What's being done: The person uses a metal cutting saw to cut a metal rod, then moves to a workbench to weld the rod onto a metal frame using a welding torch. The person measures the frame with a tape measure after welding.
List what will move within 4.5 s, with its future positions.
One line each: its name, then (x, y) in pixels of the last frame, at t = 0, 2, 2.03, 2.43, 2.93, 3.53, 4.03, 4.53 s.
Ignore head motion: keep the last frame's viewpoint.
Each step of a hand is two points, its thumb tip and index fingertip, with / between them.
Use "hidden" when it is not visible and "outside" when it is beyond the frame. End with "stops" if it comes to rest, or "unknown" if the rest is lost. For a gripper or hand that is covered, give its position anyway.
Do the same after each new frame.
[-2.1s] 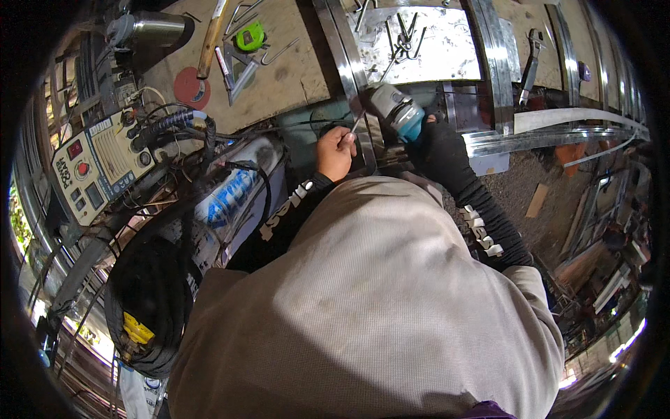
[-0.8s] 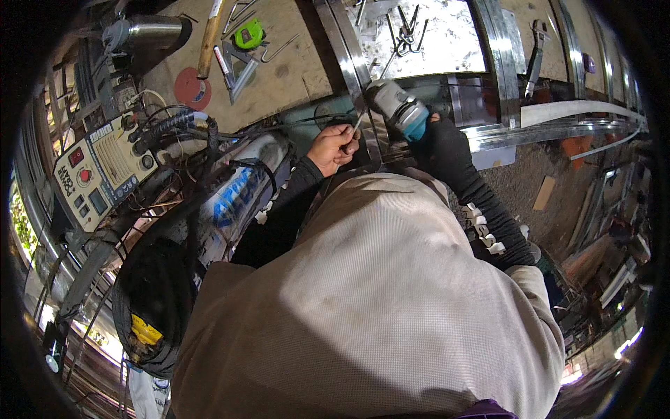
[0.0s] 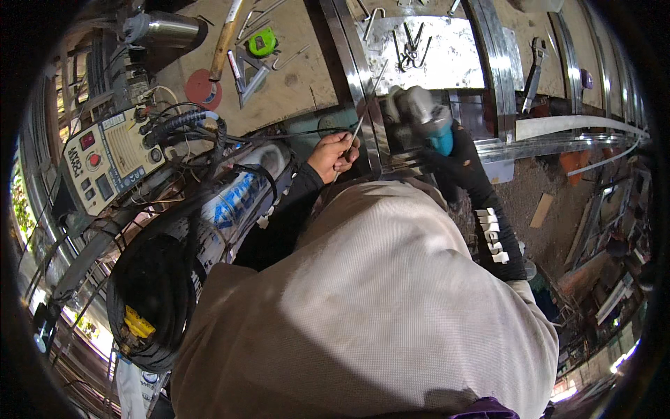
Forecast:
teal angle grinder: (432, 124) (465, 61) stops
thin straight metal rod: (367, 103) (277, 130) (278, 131) (271, 145) (279, 158) (278, 102) (287, 77) (273, 108)
white marker pen: (234, 66) (234, 66) (234, 66) (234, 66) (277, 57) (338, 51) (357, 74) (260, 36)
bent metal hook: (290, 58) (290, 58) (290, 58) (286, 59) (282, 62) (324, 52) (335, 70) hidden
left hand: (348, 136)/(355, 144) (294, 172)/(298, 175) (294, 172)/(297, 175) (282, 181)/(285, 184) (279, 197)/(276, 194) (276, 133)/(272, 132) (278, 111)/(275, 110) (271, 143)/(268, 142)
right hand: (428, 151)/(435, 126) (446, 90)/(456, 85) (447, 92)/(458, 86) (279, 80)/(278, 77) (279, 46)/(286, 47) (332, 64)/(340, 67) (343, 85)/(345, 90) (277, 53)/(269, 29)

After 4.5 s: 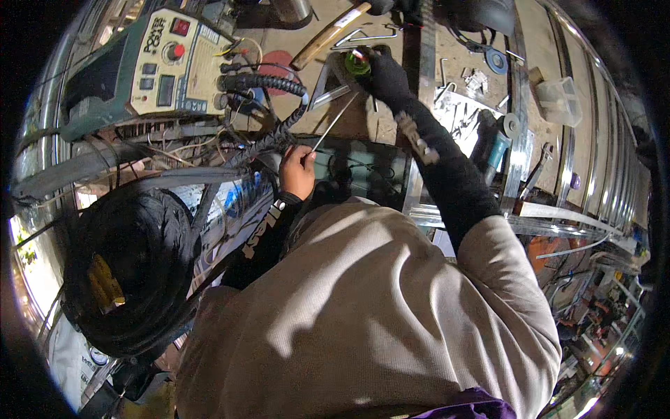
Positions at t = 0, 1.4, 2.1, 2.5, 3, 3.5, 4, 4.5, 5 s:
thin straight metal rod: (334, 123) (405, 119) (382, 118) (382, 118) (386, 113) stops
green tape measure: (357, 64) (457, 185) (381, 146) (394, 143) (375, 112) stops
white marker pen: (358, 56) (476, 188) (457, 140) (431, 137) (462, 108) (462, 107) (462, 106) (488, 118) (494, 119)
left hand: (313, 154)/(309, 151) (381, 125)/(382, 106) (389, 154)/(391, 123) (405, 151)/(401, 119) (384, 112)/(377, 107) (381, 108)/(374, 105) (379, 107)/(370, 102) (377, 107)/(365, 100) (379, 110)/(370, 105)
right hand: (359, 77)/(364, 54) (442, 192)/(455, 182) (431, 144)/(433, 140) (416, 139)/(417, 140) (450, 112)/(454, 116) (448, 112)/(446, 112) (446, 111)/(444, 112) (477, 121)/(471, 113) (484, 127)/(477, 122)

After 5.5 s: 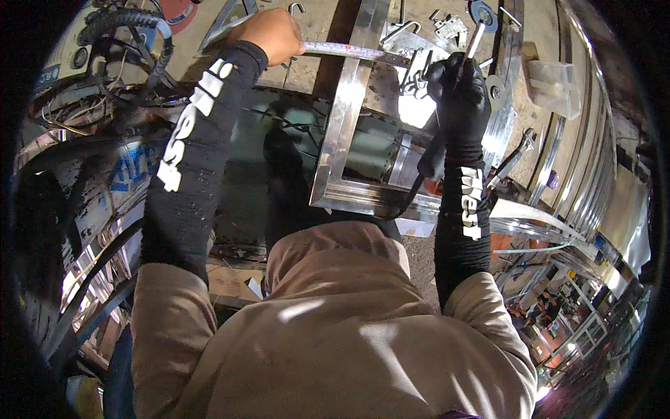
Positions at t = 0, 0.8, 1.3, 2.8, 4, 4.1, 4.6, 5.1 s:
white marker pen: (472, 45) (441, 79) (439, 80) (431, 83) (433, 81) (438, 81) stops
right hand: (440, 67)/(443, 62) (414, 71)/(411, 65) (411, 73)/(408, 68) (401, 71)/(401, 67) (403, 69)/(401, 65) (406, 70)/(405, 66) stops

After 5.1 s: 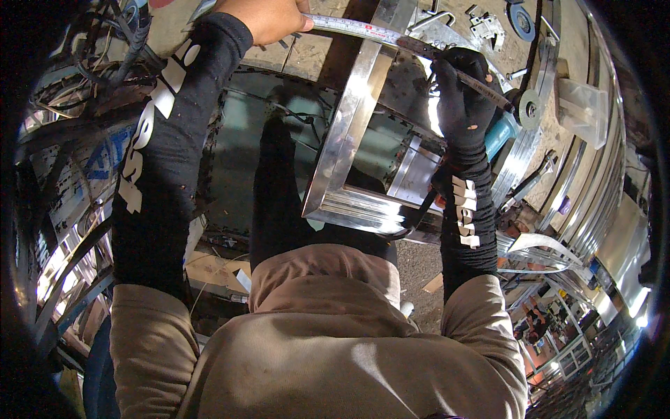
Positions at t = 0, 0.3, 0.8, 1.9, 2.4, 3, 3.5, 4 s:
thin straight metal rod: (318, 30) (319, 31) (319, 32) (315, 46) stops
green tape measure: (307, 22) (306, 22) (306, 22) (297, 24) outside outside stops
white marker pen: (477, 87) (490, 88) (469, 80) (470, 145) (415, 201) (454, 187) (527, 101) (385, 94)
left hand: (306, 23)/(296, 21) (307, 23)/(296, 21) (305, 23)/(294, 21) (307, 34)/(295, 24) outside (349, 154)/(355, 147) (267, 103)/(288, 96) (269, 117)/(279, 105)
right hand: (439, 67)/(439, 60) (448, 68)/(448, 56) (433, 60)/(430, 56) (436, 125)/(438, 120) (397, 184)/(396, 181) (439, 138)/(403, 100) (447, 42)/(360, 61) (296, 92)/(285, 61)

